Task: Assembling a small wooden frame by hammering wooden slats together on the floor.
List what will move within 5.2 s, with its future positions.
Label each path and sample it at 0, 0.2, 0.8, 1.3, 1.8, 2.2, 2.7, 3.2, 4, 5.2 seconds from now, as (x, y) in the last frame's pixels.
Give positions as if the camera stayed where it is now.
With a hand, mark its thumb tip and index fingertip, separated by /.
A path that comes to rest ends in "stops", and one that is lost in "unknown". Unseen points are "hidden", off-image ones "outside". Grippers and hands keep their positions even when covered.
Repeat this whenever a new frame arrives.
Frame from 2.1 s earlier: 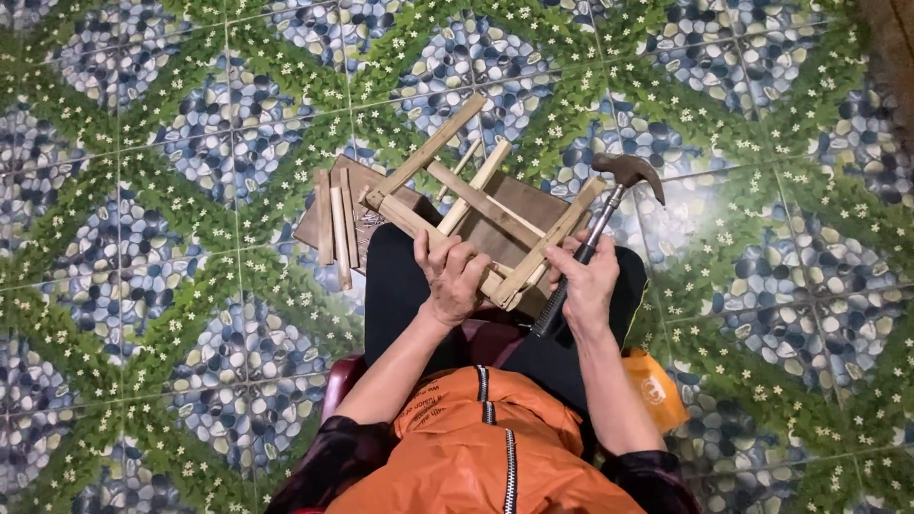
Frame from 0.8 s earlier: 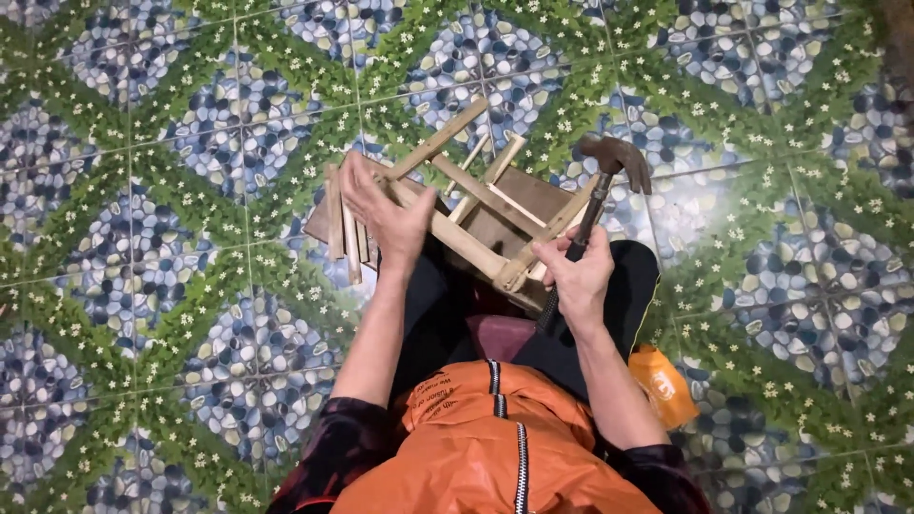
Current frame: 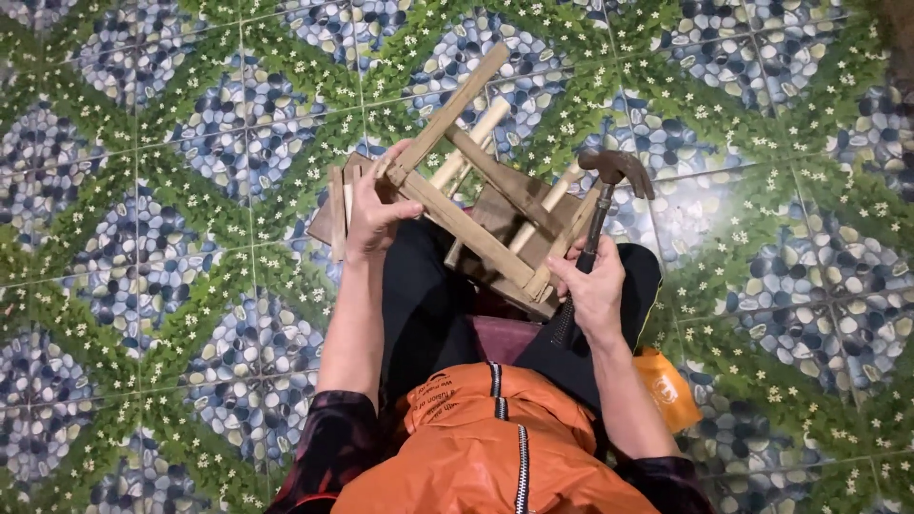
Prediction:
small wooden stool frame: (493, 183) (495, 179) (508, 174) (521, 183) stops
claw hammer with black grip: (591, 240) (591, 238) (574, 244) (615, 252) (625, 331) (620, 333) stops
left hand: (430, 214)/(406, 141) (453, 219)/(426, 134) (516, 259)/(531, 211) (524, 260)/(560, 219) (522, 262)/(553, 218) (512, 216)/(526, 228) (522, 223)/(529, 225) (526, 224)/(527, 229) (504, 218)/(519, 234) (506, 218)/(520, 233)
right hand: (548, 255)/(576, 243) (549, 253)/(576, 242) (545, 250)/(566, 240) (591, 261)/(602, 251) (608, 361)/(612, 329) (609, 358)/(613, 322) (612, 362)/(618, 331) (612, 361)/(614, 328) (611, 360)/(622, 317) (610, 362)/(625, 316)

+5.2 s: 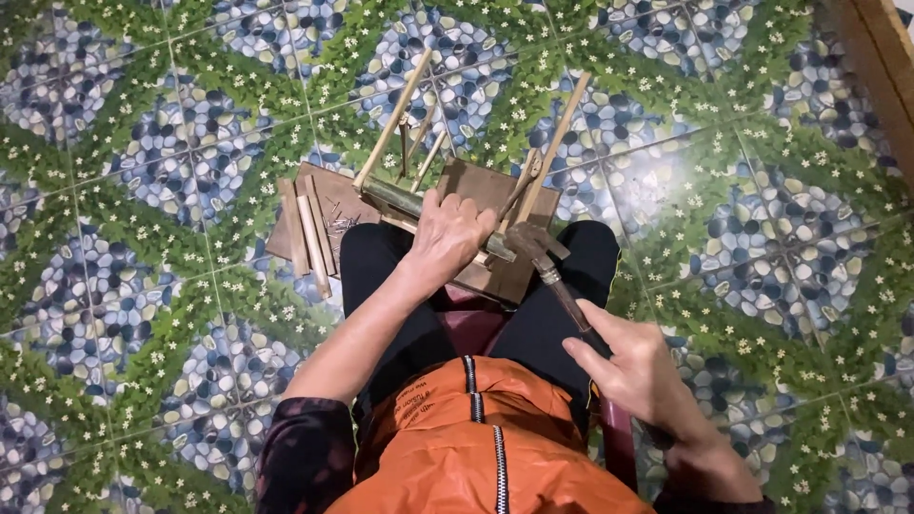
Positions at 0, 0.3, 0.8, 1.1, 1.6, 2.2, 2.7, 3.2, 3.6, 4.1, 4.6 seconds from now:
left hand: (457, 214)/(472, 228) (456, 217)/(472, 230) (455, 217)/(473, 229) (453, 220)/(471, 231) (456, 217)/(472, 229) (461, 218)/(473, 234) (469, 219)/(472, 232) (464, 224)/(471, 234) (460, 223)/(471, 233) (458, 224)/(469, 233) (466, 263)/(446, 247)

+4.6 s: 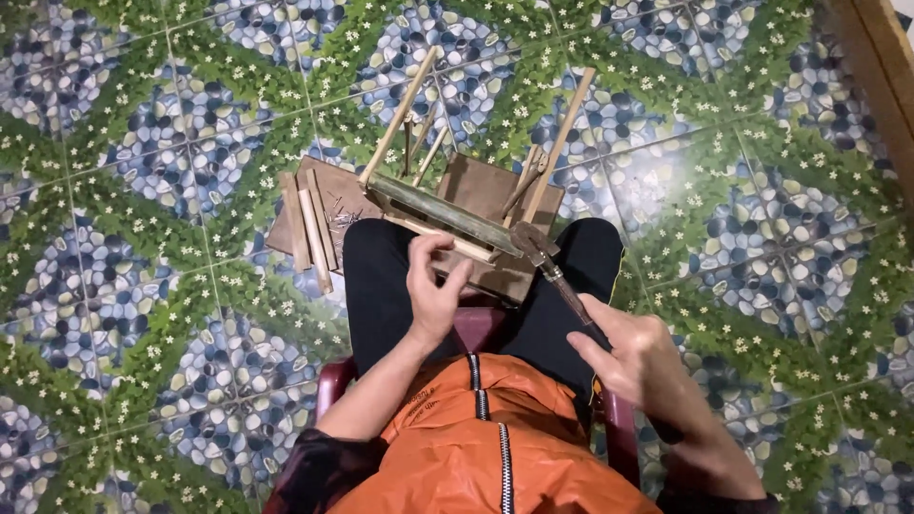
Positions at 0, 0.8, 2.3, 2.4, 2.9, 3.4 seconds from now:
left hand: (470, 259)/(451, 242) (495, 229)/(482, 259) (491, 234)/(490, 235) (492, 227)/(495, 220) (460, 206)/(478, 207) (450, 211)/(466, 212)
right hand: (577, 339)/(577, 307) (572, 339)/(567, 301) (576, 341)/(577, 308) (579, 338)/(584, 301) (579, 332)/(600, 288) (565, 339)/(576, 295)

